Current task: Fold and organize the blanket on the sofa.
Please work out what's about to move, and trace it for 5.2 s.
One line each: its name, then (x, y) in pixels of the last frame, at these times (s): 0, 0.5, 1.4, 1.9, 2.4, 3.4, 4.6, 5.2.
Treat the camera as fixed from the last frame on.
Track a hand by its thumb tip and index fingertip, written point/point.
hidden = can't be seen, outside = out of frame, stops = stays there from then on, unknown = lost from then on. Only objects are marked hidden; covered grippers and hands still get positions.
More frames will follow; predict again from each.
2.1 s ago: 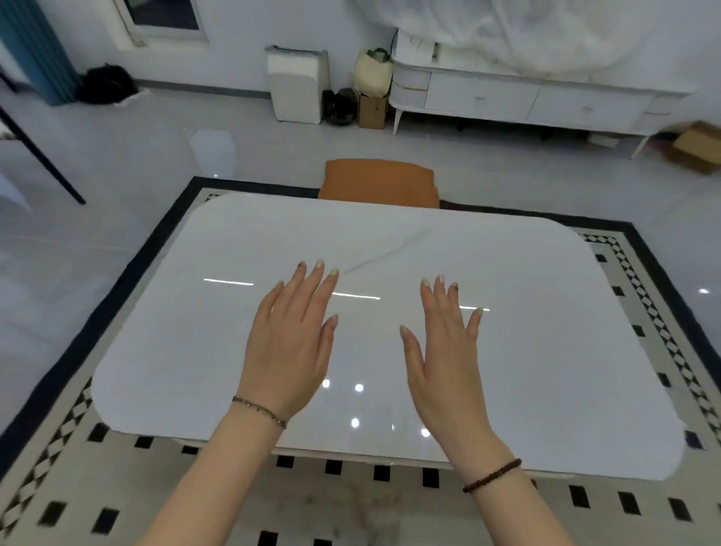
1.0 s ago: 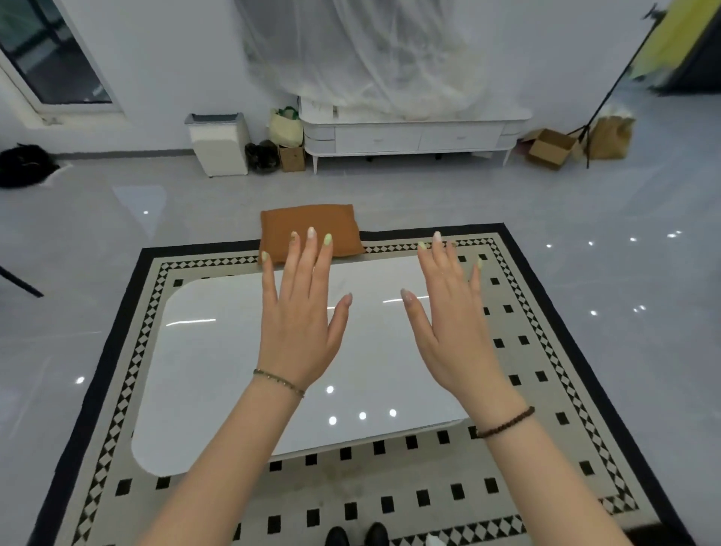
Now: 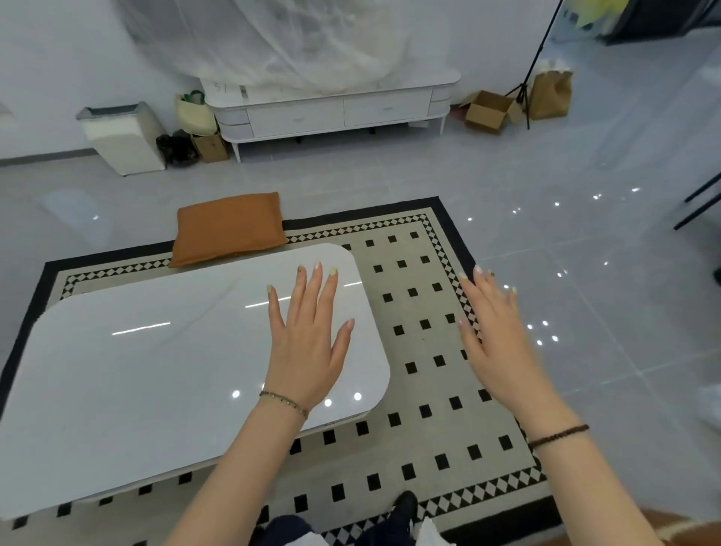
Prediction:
left hand: (346, 317)/(330, 274) (385, 251)/(368, 220) (380, 118)/(361, 101) (347, 99)/(322, 96) (255, 82)/(231, 83) (85, 93)/(58, 103) outside outside
right hand: (464, 316)/(463, 273) (490, 244)/(487, 215) (440, 94)/(431, 79) (382, 66)/(370, 57) (278, 40)/(263, 40) (86, 66)/(63, 70) outside outside

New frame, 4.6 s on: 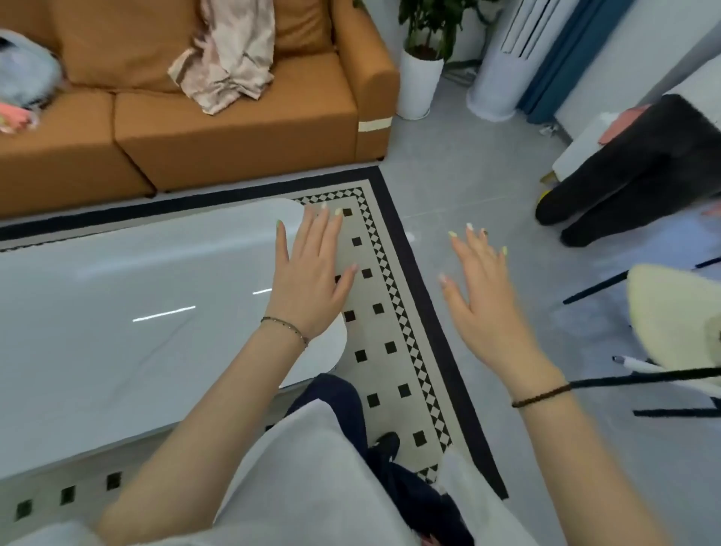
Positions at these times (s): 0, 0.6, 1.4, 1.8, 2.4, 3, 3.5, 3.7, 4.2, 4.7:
pink floral blanket with brown trim: (231, 54) (231, 54) (231, 54) (231, 54) (231, 54) (231, 54) (231, 54) (231, 54) (231, 54) (266, 35)
left hand: (353, 258)/(334, 213) (349, 153)/(322, 126) (352, 16)/outside outside outside outside outside outside outside (200, 20)/(198, 26)
right hand: (444, 274)/(451, 234) (433, 143)/(426, 119) outside outside outside outside outside outside outside outside

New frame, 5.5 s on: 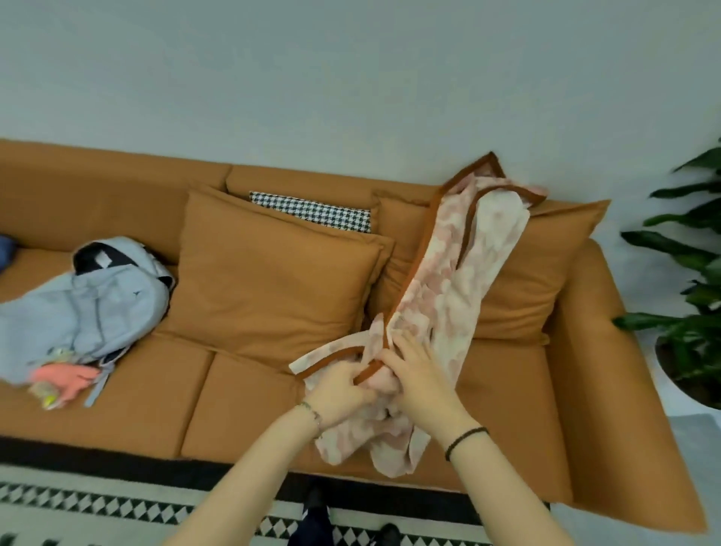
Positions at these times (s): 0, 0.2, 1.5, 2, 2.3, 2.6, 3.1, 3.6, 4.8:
pink floral blanket with brown trim: (434, 315) (400, 372) (290, 339) (265, 352) (268, 372) (240, 342) (221, 442) (229, 424) (292, 425)
left hand: (373, 391)/(371, 396) (312, 355)/(339, 357) outside (34, 196)/(123, 237) (182, 327)/(170, 345) (67, 210)/(49, 225) unknown
right hand: (393, 388)/(371, 362) (402, 366)/(403, 351) (614, 269)/(598, 319) (243, 277)/(254, 299) (222, 378)/(303, 403) (301, 482)/(320, 441) (208, 412)/(212, 344) (293, 380)/(291, 360) (392, 416)/(385, 402)

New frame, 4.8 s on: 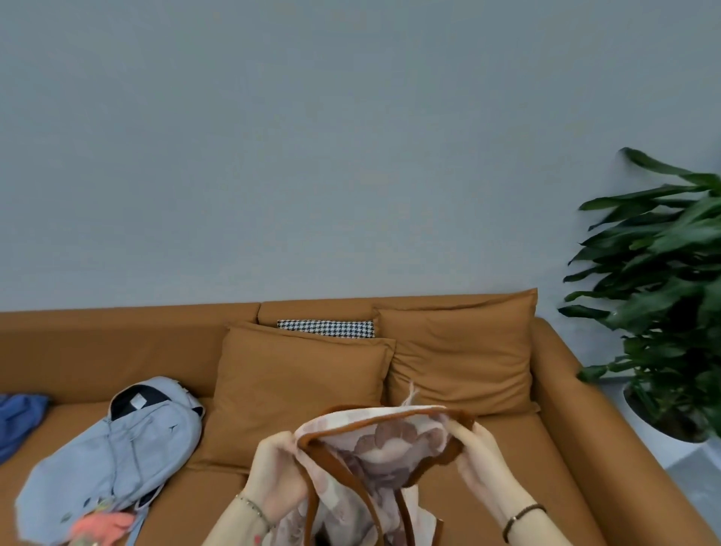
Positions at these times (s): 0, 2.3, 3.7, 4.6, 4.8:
pink floral blanket with brown trim: (363, 478) (329, 510) (342, 519) (359, 537) (346, 541)
left hand: (305, 458)/(335, 435) (319, 402)/(294, 408) (356, 406)/(366, 408) (370, 433)/(370, 442) (375, 438)/(379, 399)
right hand: (437, 425)/(430, 421) (358, 403)/(345, 414) (368, 413)/(388, 402) (391, 419)/(388, 413) (376, 420)/(378, 420)

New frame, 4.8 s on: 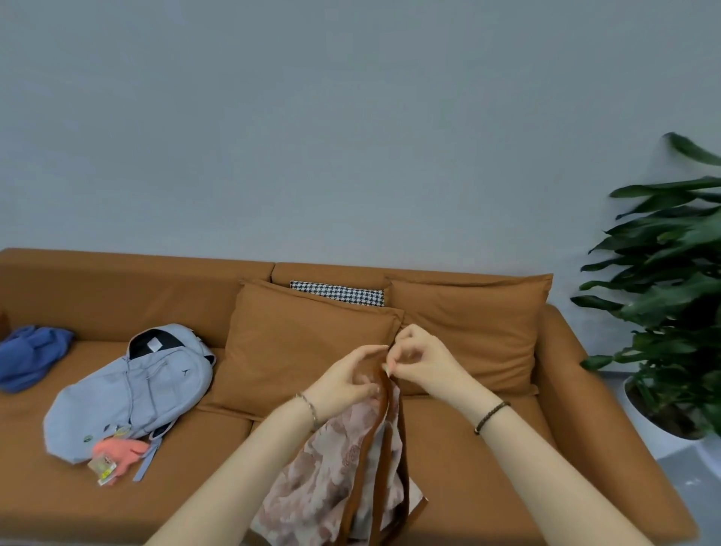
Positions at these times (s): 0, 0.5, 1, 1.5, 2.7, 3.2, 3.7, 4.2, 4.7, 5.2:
pink floral blanket with brown trim: (347, 473) (365, 507) (332, 458) (355, 401) (374, 412) (363, 389) (367, 405) (365, 460) (366, 497) (332, 504)
left hand: (381, 389)/(388, 354) (372, 396)/(380, 404) (327, 268)/(336, 271) (347, 304)/(342, 274) (384, 345)/(381, 327) (318, 290)/(333, 284) (355, 312)/(357, 292) (319, 389)/(344, 387) (323, 429)/(337, 426) (314, 427)/(319, 424)
right hand: (385, 371)/(387, 370) (394, 428)/(392, 426) (328, 457)/(330, 456) (370, 313)/(371, 316) (396, 313)/(390, 309) (485, 385)/(472, 387) (453, 330)/(449, 329) (394, 398)/(395, 396) (372, 394)/(391, 413) (327, 421)/(335, 435)

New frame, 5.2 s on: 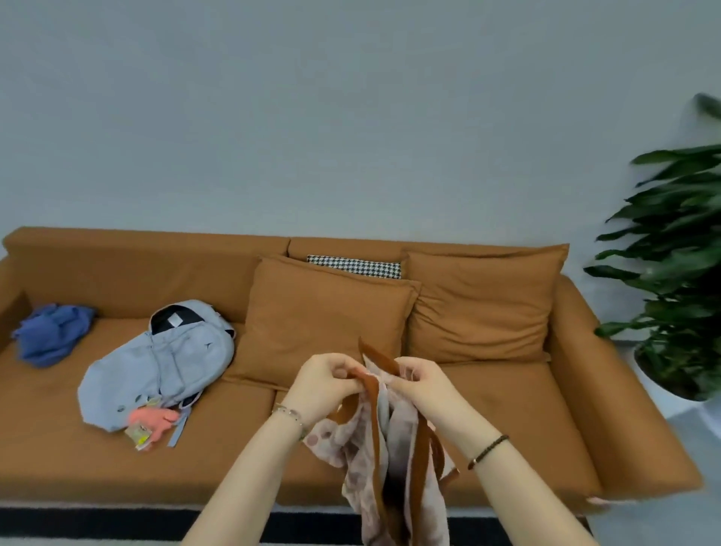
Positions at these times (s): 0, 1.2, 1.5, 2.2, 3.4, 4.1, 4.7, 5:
pink floral blanket with brown trim: (389, 450) (388, 460) (397, 461) (366, 354) (339, 313) (342, 331) (362, 352) (413, 372)
left hand: (366, 383)/(371, 379) (390, 383)/(391, 370) (398, 392)/(410, 382) (167, 62)/(172, 46) (87, 134)/(89, 142) (55, 105)/(63, 105) (349, 171)/(364, 187) (372, 208)/(383, 204)
right hand: (377, 377)/(385, 390) (415, 383)/(392, 367) (422, 387)/(397, 374) (483, 369)/(479, 360) (517, 260)/(520, 261) (590, 216)/(569, 216) (411, 147)/(404, 139) (408, 159)/(387, 161)

